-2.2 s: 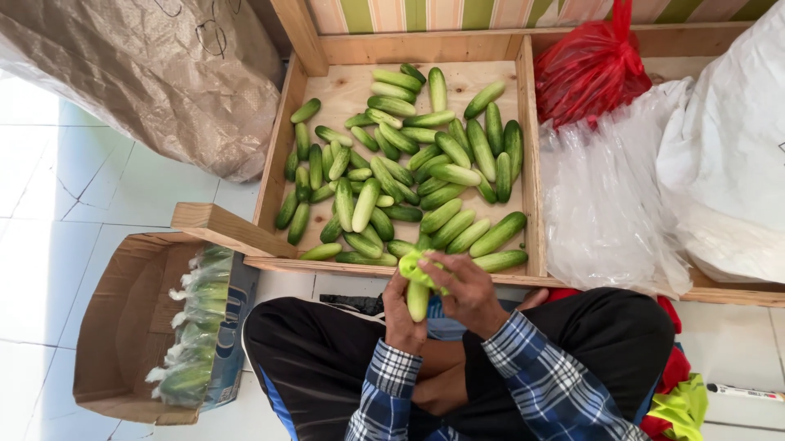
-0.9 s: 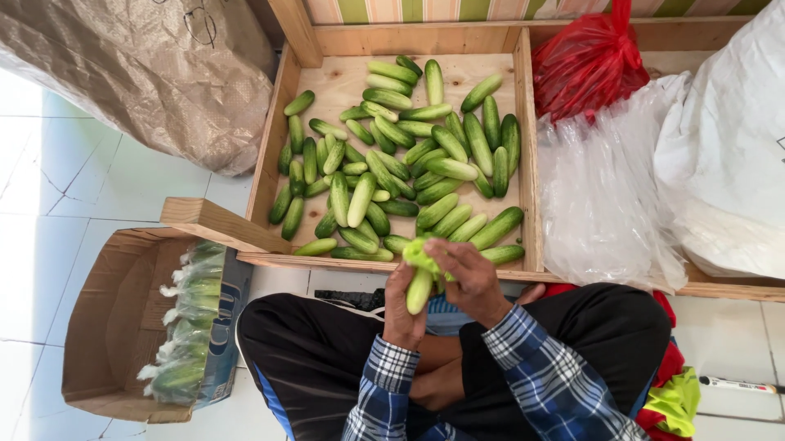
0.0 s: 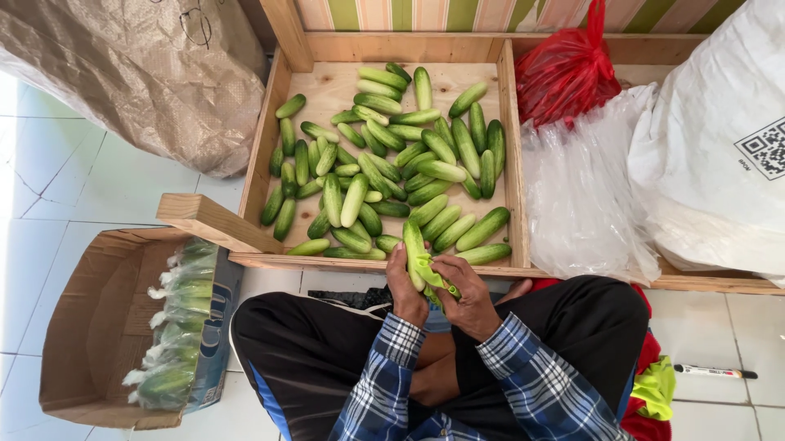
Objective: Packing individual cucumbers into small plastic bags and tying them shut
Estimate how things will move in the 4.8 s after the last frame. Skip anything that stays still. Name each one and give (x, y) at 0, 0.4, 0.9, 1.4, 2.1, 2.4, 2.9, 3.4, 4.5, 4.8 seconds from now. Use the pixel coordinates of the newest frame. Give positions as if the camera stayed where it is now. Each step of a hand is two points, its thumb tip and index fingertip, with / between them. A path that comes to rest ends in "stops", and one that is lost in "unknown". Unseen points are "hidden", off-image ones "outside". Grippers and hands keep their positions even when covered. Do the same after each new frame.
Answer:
light green cucumber: (415, 255) (407, 247) (413, 256) (453, 252) (521, 217) (521, 220) (516, 225) (519, 227) (491, 221) (445, 235)
lime green wiping cloth: (434, 277) (431, 288) (434, 296) (451, 288) stops
small clear plastic bag: hidden hidden hidden hidden hidden hidden hidden (591, 175) (518, 210) (485, 224)
left hand: (402, 243)/(415, 238) (393, 237)/(401, 226) (399, 247)/(406, 234) (456, 238)/(457, 232) (536, 203)/(528, 199) (530, 207)/(525, 205) (524, 214)/(520, 209) (528, 215)/(523, 210) (513, 208)/(499, 206) (453, 223)/(445, 221)
right hand: (432, 282)/(430, 264) (445, 295)/(435, 286) (439, 300)/(437, 290) (487, 251)/(487, 251) (563, 184)/(571, 191) (537, 187)/(546, 179) (551, 189)/(552, 182) (615, 161)/(615, 156) (548, 180)/(534, 175) (549, 180)/(545, 177)

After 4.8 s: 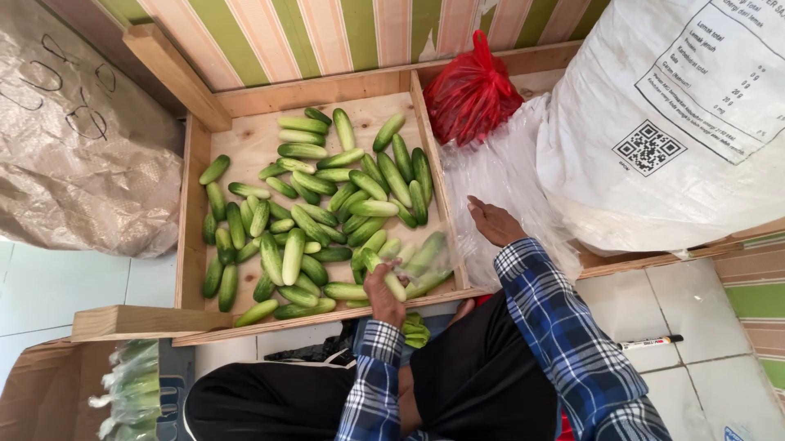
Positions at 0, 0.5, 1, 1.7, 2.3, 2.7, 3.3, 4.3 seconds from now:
light green cucumber: (385, 274) (362, 285) (363, 290) (377, 283) (420, 282) (418, 286) (419, 284) (414, 292)
small clear plastic bag: (421, 256) (380, 251) (364, 239) (352, 237) (357, 275) (346, 270) (345, 264) (340, 272)
left hand: (390, 262)/(384, 260) (361, 276)/(363, 271) (368, 278)/(358, 269) (336, 268)/(332, 272) (301, 262)/(305, 261) (294, 260)/(299, 260) (359, 272)/(345, 262) (373, 293)/(355, 280)
right hand: (470, 204)/(469, 199) (448, 219)/(449, 206) (377, 308)/(380, 290) (395, 284)/(393, 271) (427, 244)/(412, 240) (401, 267)/(402, 244) (396, 270)/(404, 257) (388, 286)/(396, 276)

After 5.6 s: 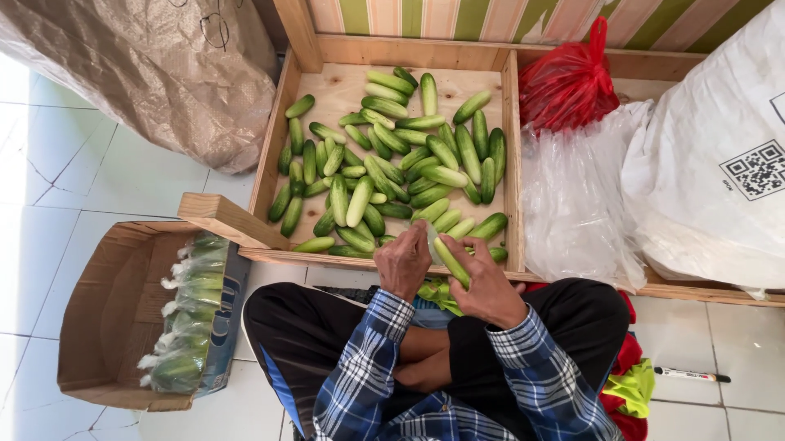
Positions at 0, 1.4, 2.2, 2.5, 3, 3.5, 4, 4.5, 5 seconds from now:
light green cucumber: (451, 262) (457, 250) (429, 241) (438, 240) (434, 239) (441, 238) (444, 239) (438, 248) (440, 267)
small clear plastic bag: (429, 240) (396, 236) (426, 233) (438, 231) (440, 232) (444, 229) (446, 231) (441, 242) (443, 258)
left hand: (424, 226)/(425, 223) (450, 227)/(453, 216) (424, 227)/(413, 195) (425, 218)/(425, 209) (429, 216)/(435, 211) (434, 219)/(434, 216) (450, 221)/(440, 213) (456, 222)/(449, 215) (463, 245)/(447, 224)
right hand: (452, 281)/(442, 235) (449, 265)/(447, 239) (448, 231)/(441, 232) (462, 223)/(472, 190) (464, 220)/(467, 213) (464, 215)/(468, 210) (461, 216)/(464, 212) (455, 236)/(459, 213) (461, 249)/(468, 234)

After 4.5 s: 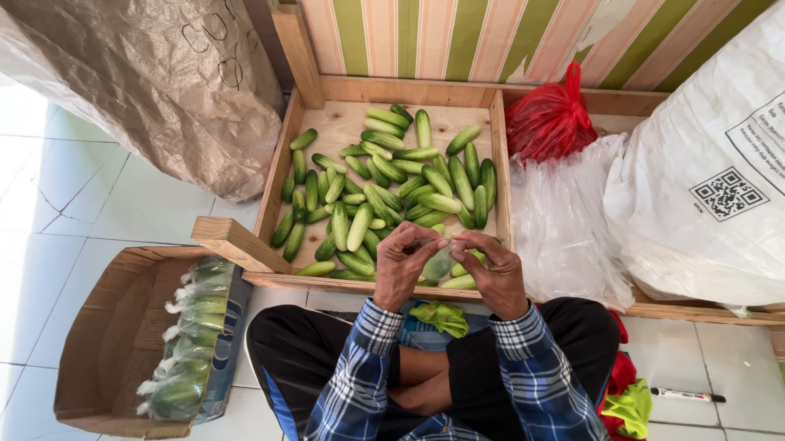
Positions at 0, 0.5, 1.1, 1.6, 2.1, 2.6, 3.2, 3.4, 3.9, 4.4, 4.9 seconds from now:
light green cucumber: (437, 266) (439, 283) (446, 275) (449, 277) (441, 288) (437, 283) (425, 305) (424, 307) (423, 311) (436, 307) (441, 314)
small clear plastic bag: (439, 260) (442, 274) (451, 268) (453, 271) (445, 282) (441, 279) (431, 298) (429, 300) (426, 305) (440, 299) (442, 311)
left hand: (453, 240)/(447, 234) (460, 262)/(445, 242) (457, 265)/(459, 254) (462, 259)/(465, 255) (461, 260)/(455, 252) (464, 272)/(455, 243) (457, 282)/(457, 278) (451, 270)/(453, 263) (457, 266)/(462, 259) (464, 255)/(467, 247) (462, 260)/(467, 256)
right hand: (452, 255)/(455, 233) (458, 266)/(464, 252) (465, 250)/(471, 249) (463, 266)/(466, 256) (465, 264)/(467, 258) (459, 277)/(470, 236) (461, 273)/(461, 264) (462, 262)/(463, 255) (468, 258)/(470, 251) (484, 246)/(481, 233) (466, 259)/(467, 249)

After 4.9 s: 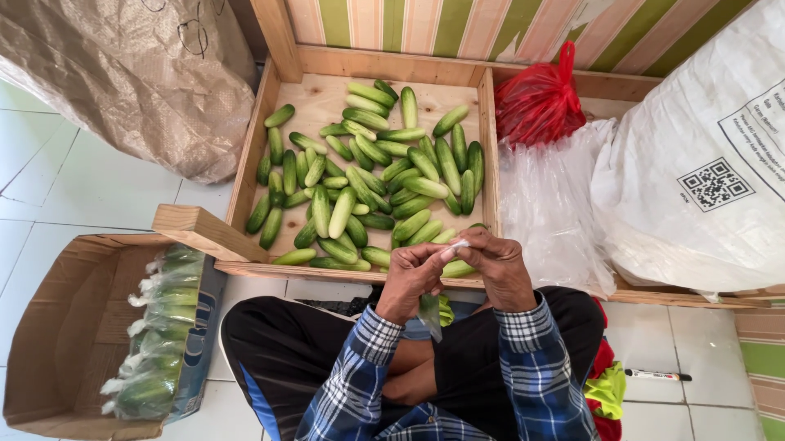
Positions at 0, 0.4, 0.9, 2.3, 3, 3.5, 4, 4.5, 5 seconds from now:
light green cucumber: (429, 309) (433, 308) (432, 299) (411, 231) (417, 228) (422, 233) (416, 231) (408, 251) (416, 255)
small clear plastic bag: (430, 305) (433, 305) (433, 295) (411, 232) (415, 230) (419, 234) (416, 228) (408, 246) (415, 250)
left hand: (452, 252)/(457, 249) (456, 256)/(457, 256) (458, 253)/(460, 265) (405, 233)/(427, 236) (407, 245)/(404, 253) (402, 245)/(407, 246) (407, 249)/(416, 242) (394, 241)/(400, 237) (406, 244)/(410, 237)
right hand: (456, 251)/(457, 241) (458, 258)/(463, 245) (465, 251)/(467, 244) (419, 260)/(419, 255) (412, 270)/(409, 268) (415, 261)/(412, 259) (422, 246)/(417, 247) (409, 243)/(405, 242) (414, 237)/(414, 230)

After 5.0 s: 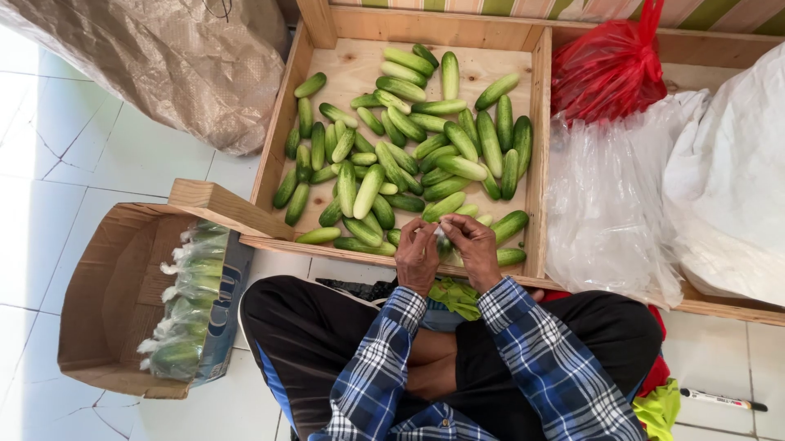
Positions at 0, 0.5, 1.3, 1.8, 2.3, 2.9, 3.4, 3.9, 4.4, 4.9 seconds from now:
light green cucumber: (443, 244) (441, 247) hidden hidden hidden (446, 250) (446, 252) (444, 247) (444, 248) (427, 246)
small clear plastic bag: (442, 239) (439, 241) (434, 238) (445, 239) (449, 240) (445, 242) (446, 244) (443, 240) (442, 242) (424, 241)
left hand: (432, 231)/(437, 224) (429, 234)/(431, 231) (432, 233)/(434, 227) (440, 237)/(444, 226) (445, 239)/(445, 229) (440, 234)/(431, 217) (443, 232)/(440, 228) (438, 234)/(439, 231) (432, 231)/(432, 236) (416, 234)/(412, 236)
right hand: (441, 224)/(442, 216) (438, 231)/(440, 226) (430, 242)/(433, 230) (445, 239)/(445, 234) (452, 240)/(449, 233) (443, 240)/(441, 236) (449, 237)/(444, 230) (443, 230)/(438, 225) (442, 228)/(442, 224) (422, 257)/(422, 229)

